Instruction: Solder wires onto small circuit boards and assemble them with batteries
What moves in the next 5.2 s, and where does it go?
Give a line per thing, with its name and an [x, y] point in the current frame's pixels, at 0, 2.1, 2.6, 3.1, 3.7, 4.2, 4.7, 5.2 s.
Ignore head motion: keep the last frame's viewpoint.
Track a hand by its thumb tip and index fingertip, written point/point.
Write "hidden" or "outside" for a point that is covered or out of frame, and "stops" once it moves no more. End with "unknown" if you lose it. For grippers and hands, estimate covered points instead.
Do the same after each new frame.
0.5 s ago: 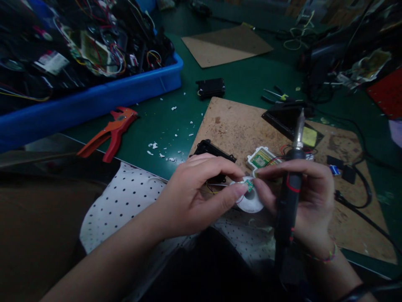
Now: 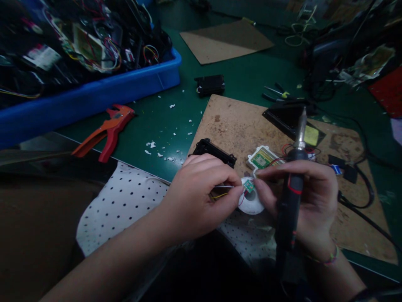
black and red soldering iron: [294, 183] [319, 207] [315, 205] [318, 205] [319, 205] [315, 204] hidden hidden
right hand: [257, 190]/[282, 168] [342, 204]/[315, 200] [336, 195]/[312, 197] [345, 199]/[316, 195] [353, 200]/[315, 195] [351, 202]/[313, 197] unknown

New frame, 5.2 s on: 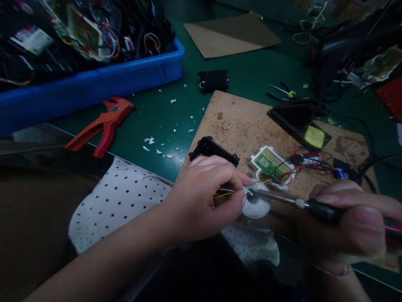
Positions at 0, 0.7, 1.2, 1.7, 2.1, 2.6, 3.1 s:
black and red soldering iron: hidden [327, 212] [337, 213] [358, 171] [373, 141] [387, 111] [387, 111]
tiny green circuit board with wires: [252, 189] [252, 189] [252, 189] [251, 190] [252, 191] [253, 192] [262, 197]
black plastic casing: [214, 150] [214, 150] [214, 150] [214, 150] [214, 150] [214, 150] [219, 164]
left hand: [241, 194]/[241, 196] [240, 194]/[240, 197] [240, 194]/[241, 196] [239, 194]/[239, 197] [239, 194]/[239, 199] [241, 193]/[239, 200] [244, 222]/[243, 191]

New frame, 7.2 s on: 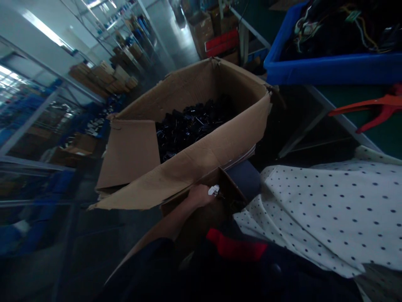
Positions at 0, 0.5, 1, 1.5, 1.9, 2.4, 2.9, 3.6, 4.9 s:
green and yellow circuit board in white housing: [214, 191] [238, 116] hidden hidden hidden hidden hidden hidden hidden
white-labelled battery: hidden [267, 158] outside outside outside outside outside stops
left hand: [214, 196]/[211, 192] [231, 123]/[228, 130] unknown

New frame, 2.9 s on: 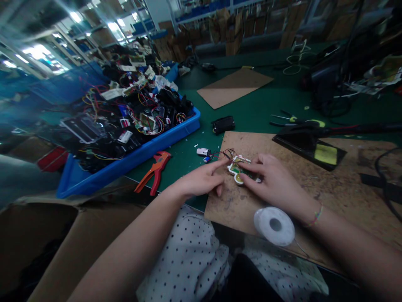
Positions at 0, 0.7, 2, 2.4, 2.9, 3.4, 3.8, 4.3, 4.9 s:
green and yellow circuit board in white housing: [241, 169] [236, 167] hidden hidden hidden [258, 166] [245, 173] [247, 168] [244, 168]
left hand: [223, 180]/[228, 158] [229, 161]/[232, 150] unknown
right hand: [242, 176]/[237, 167] [230, 178]/[229, 174] unknown

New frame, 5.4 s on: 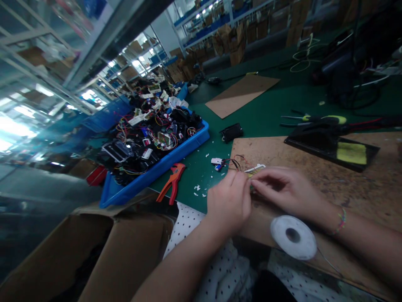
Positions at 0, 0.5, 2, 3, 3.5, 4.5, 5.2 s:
green and yellow circuit board in white housing: [252, 176] [252, 181] [246, 176] [246, 182] [254, 185] [254, 185] [243, 169]
white-labelled battery: [217, 161] [217, 161] [217, 161] [217, 161] [217, 161] [217, 161] [229, 169]
orange-red wire stripper: [174, 180] [175, 178] [229, 204] [214, 201] [188, 201] [174, 178] [174, 178]
left hand: [248, 182]/[247, 185] [178, 194]/[169, 187] [233, 235]/[244, 234] [229, 239]/[237, 216] [210, 226]/[213, 201] [214, 165]/[217, 157] [226, 177]/[223, 160]
right hand: [254, 185]/[251, 186] [253, 183]/[250, 181] [255, 189]/[249, 186] [251, 181]/[252, 181] [295, 144]/[281, 137] [281, 160]/[285, 130] [241, 181]/[230, 160]

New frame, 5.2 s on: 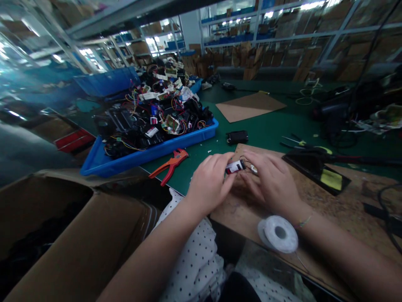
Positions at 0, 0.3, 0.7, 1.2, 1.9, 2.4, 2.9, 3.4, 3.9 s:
green and yellow circuit board in white housing: [253, 168] [262, 163] stops
white-labelled battery: [235, 167] [245, 182] [246, 187] [245, 189] [246, 189] [246, 191] [245, 193] stops
left hand: [233, 172]/[235, 156] [249, 192]/[246, 180] [246, 189]/[252, 193] unknown
right hand: [245, 179]/[243, 158] [250, 187]/[242, 169] [250, 193]/[238, 177] [250, 197]/[239, 180] [250, 198]/[240, 181] [251, 199]/[240, 181] [252, 200]/[241, 182] stops

